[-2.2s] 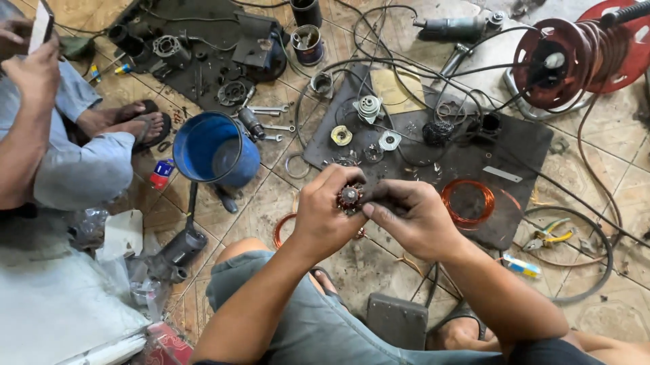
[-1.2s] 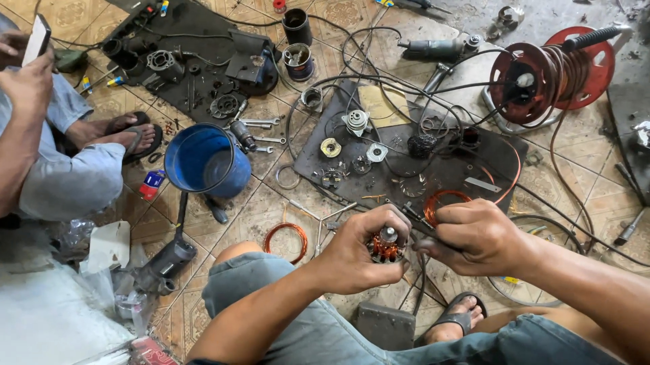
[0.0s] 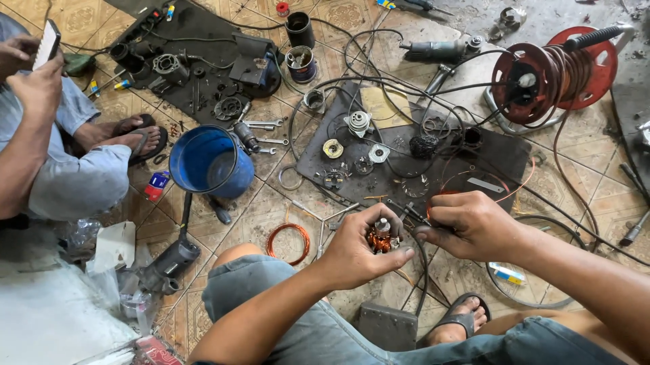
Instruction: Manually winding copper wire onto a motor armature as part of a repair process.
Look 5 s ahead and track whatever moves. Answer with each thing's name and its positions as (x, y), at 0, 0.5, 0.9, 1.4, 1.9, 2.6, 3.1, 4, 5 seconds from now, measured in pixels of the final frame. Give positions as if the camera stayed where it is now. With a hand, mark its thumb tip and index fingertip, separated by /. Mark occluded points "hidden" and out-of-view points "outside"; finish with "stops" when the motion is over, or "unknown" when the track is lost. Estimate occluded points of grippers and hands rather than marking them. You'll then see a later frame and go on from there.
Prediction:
motor armature with copper windings: (381, 237) (362, 225) (360, 222) (321, 172) (328, 186) (326, 188) (324, 183) (335, 183) (350, 179)
copper winding wire: (447, 195) (446, 211) (451, 211) stops
left hand: (405, 254)/(396, 239) (386, 230)/(380, 232) (380, 230)/(379, 226) (340, 176)/(341, 179) (350, 189)/(348, 192) (347, 194)/(345, 193) (345, 188)/(343, 188) (357, 188)/(355, 189) (372, 184)/(370, 185)
right hand: (419, 231)/(449, 236) (443, 210)/(467, 215) (463, 198)/(485, 199) (404, 247)/(412, 236) (277, 279)/(273, 262) (278, 293)/(272, 261) (278, 305)/(264, 269) (272, 304)/(265, 285) (279, 305)/(267, 282)

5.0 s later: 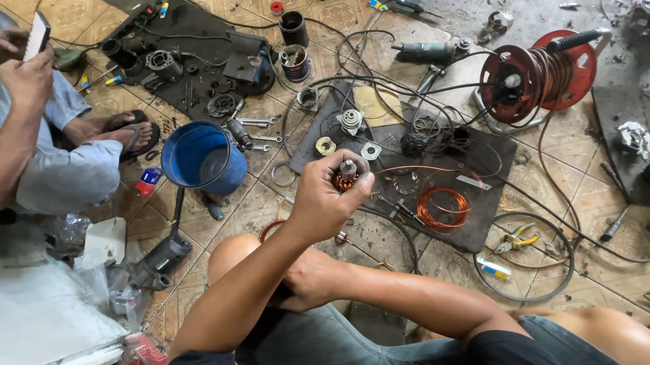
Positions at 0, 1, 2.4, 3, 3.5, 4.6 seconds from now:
motor armature with copper windings: (346, 175) (380, 216) (380, 224) stops
copper winding wire: (442, 209) (472, 173) (471, 168) (468, 179) stops
left hand: (367, 180)/(366, 181) (397, 223)/(393, 220) (399, 230)/(394, 229) stops
right hand: (275, 302)/(262, 279) (409, 214)/(416, 222) (408, 218)/(430, 230) stops

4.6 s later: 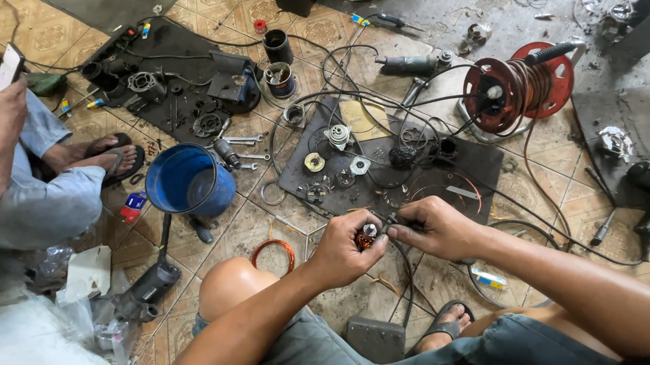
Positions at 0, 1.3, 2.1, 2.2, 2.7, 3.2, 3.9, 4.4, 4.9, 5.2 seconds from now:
motor armature with copper windings: (367, 236) (366, 236) (367, 236) (366, 236) (366, 233) (362, 230) (376, 234) (375, 237) (380, 241) (375, 244)
copper winding wire: (447, 188) (449, 185) (469, 187) (469, 186) (421, 226) (451, 213) (411, 207) (405, 204) (406, 208) (416, 202)
left hand: (385, 240)/(380, 238) (384, 239)/(378, 239) (385, 239)/(380, 239) (385, 239)/(380, 238) (385, 238)/(378, 237) (382, 238)/(381, 234) (395, 247)/(392, 219) (398, 252)/(387, 214) (399, 250)/(393, 221) (397, 251)/(385, 232)
right hand: (394, 231)/(419, 239) (395, 233)/(418, 239) (395, 233)/(419, 239) (396, 232)/(420, 239) (393, 232)/(389, 211) (392, 238)/(399, 230) (393, 229)/(414, 230) (391, 234)/(425, 238) (395, 238)/(429, 242) (392, 245)/(424, 245)

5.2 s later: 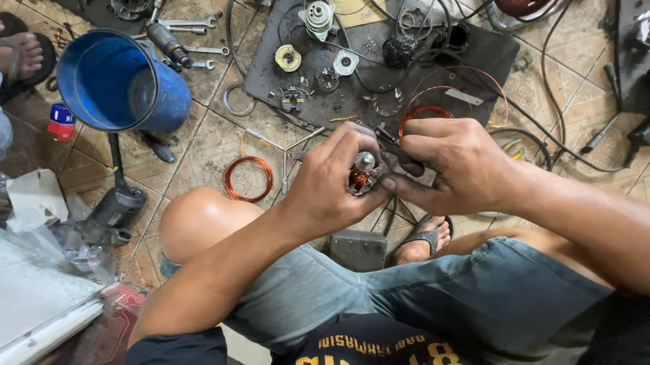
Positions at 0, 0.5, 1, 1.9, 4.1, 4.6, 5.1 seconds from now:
motor armature with copper windings: (363, 173) (353, 191) (343, 189) (323, 176) (323, 102) (348, 101) (384, 156)
copper winding wire: (425, 117) (440, 119) (451, 115) (431, 149) hidden (398, 143) (427, 172)
left hand: (392, 182)/(377, 158) (392, 184)/(376, 183) (382, 197)/(357, 181) (330, 184)/(323, 176) (349, 144)/(295, 73) (351, 153)/(301, 89) (399, 193)/(378, 133)
right hand: (386, 177)/(429, 176) (397, 187)/(440, 200) (389, 173)/(423, 190) (392, 192)/(374, 186) unknown

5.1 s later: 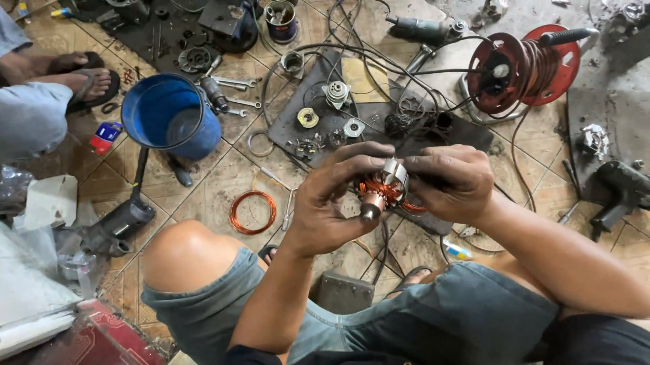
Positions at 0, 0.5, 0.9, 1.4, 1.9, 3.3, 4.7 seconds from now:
motor armature with copper windings: (383, 187) (371, 170) (364, 159) (360, 156) (368, 159) (378, 169) (355, 209)
copper winding wire: (412, 205) (400, 199) (393, 197) (383, 177) (390, 182) (405, 187) (399, 180)
left hand: (392, 215)/(383, 164) (387, 193)/(368, 144) (384, 185)/(356, 135) (376, 178)/(351, 132) (376, 174)/(368, 132) (382, 203)/(395, 142) (386, 222)/(358, 198)
right hand: (402, 173)/(402, 170) (391, 162)/(392, 163) (388, 165)/(389, 170) (385, 174)/(384, 177) (389, 186)/(389, 181) (395, 171)/(399, 164) (394, 209)/(426, 225)

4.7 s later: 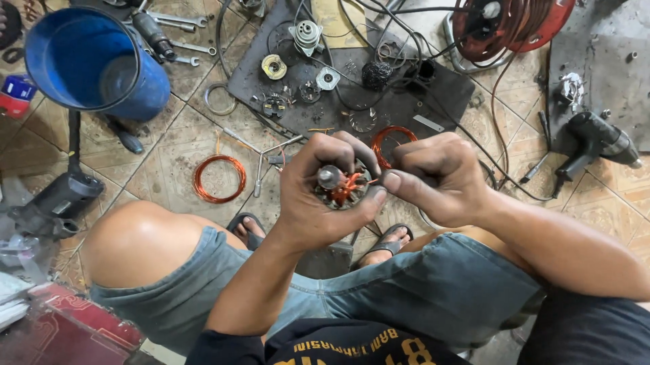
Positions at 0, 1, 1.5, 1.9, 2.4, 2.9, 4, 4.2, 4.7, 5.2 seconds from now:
motor armature with copper windings: (342, 185) (325, 148) (350, 125) (351, 136) (358, 136) (376, 150) (364, 190) (362, 187) (339, 176) (328, 154)
copper winding wire: (393, 145) (422, 136) (385, 145) (398, 136) (390, 144) (401, 145) (408, 144) (408, 143) (441, 137) (459, 147)
left hand: (379, 197)/(347, 173) (312, 120)/(319, 115) (335, 142)/(335, 104) (343, 125)/(347, 100) (376, 140)/(368, 123) (384, 156)/(389, 127) (400, 215)/(389, 182) (395, 209)/(381, 182) (365, 202)/(343, 179) (336, 167)/(304, 156)
right hand: (388, 181)/(423, 197) (346, 173)/(363, 182) (375, 157)/(398, 170) (375, 169)/(393, 168) (400, 145)/(444, 173) (410, 148)/(448, 156) (413, 180)/(443, 188) (401, 175)/(444, 187) (375, 179)/(396, 202) (348, 168)/(375, 209)

